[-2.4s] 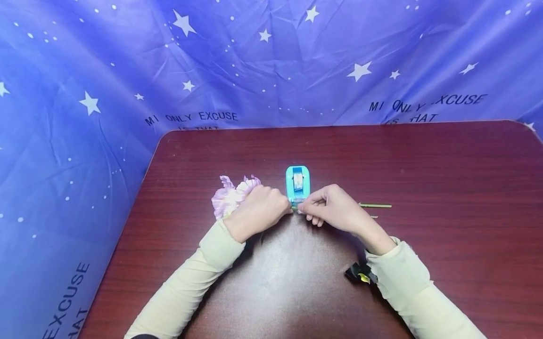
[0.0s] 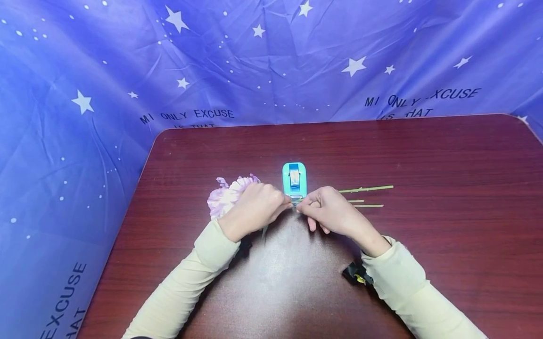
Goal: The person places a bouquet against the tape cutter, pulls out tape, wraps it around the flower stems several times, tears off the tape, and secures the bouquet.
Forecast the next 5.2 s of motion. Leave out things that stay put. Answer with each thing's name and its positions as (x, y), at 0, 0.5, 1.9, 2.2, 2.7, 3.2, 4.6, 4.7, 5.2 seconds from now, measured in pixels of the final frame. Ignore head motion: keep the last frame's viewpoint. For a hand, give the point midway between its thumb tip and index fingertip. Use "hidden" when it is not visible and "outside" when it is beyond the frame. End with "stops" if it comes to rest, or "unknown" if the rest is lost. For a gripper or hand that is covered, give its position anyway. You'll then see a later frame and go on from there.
right hand: (307, 213) (306, 213) (312, 210) (314, 208) (315, 205) (319, 206) (314, 204) (312, 204) (306, 203)

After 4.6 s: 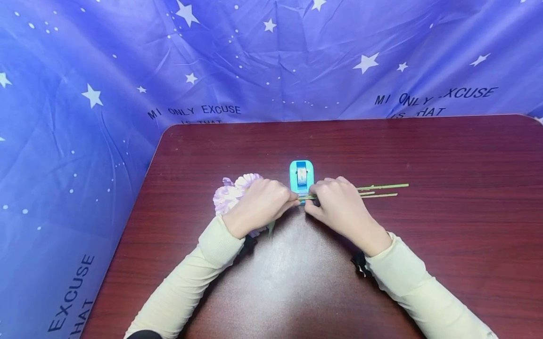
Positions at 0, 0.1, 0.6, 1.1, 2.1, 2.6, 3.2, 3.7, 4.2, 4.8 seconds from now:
right hand: (322, 203) (320, 203) (314, 202) stops

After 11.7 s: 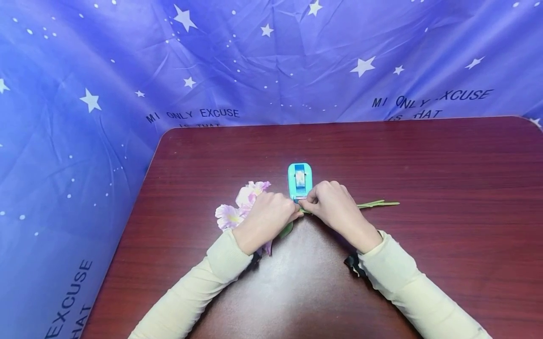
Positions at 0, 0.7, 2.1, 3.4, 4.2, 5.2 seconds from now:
pink flower bouquet with green stems: (294, 211) (295, 212) (296, 201) (286, 185) (289, 183) (293, 187)
strip of clear tape: (300, 204) (302, 205) (304, 196) (293, 191) stops
left hand: (301, 216) (303, 217) (297, 205) (285, 191) (290, 188) (301, 189)
right hand: (311, 207) (312, 208) (317, 192) (302, 199) (300, 196) (303, 185)

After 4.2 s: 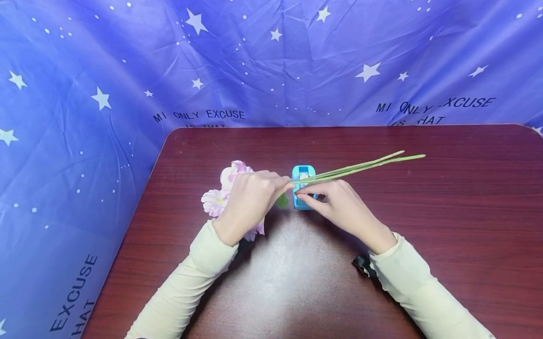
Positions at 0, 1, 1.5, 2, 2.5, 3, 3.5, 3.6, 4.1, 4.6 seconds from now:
left hand: (295, 189) (306, 190) (305, 195) (301, 188) (300, 183) (297, 181) (293, 187) (291, 188) (295, 181) (298, 180)
right hand: (305, 197) (308, 186) stops

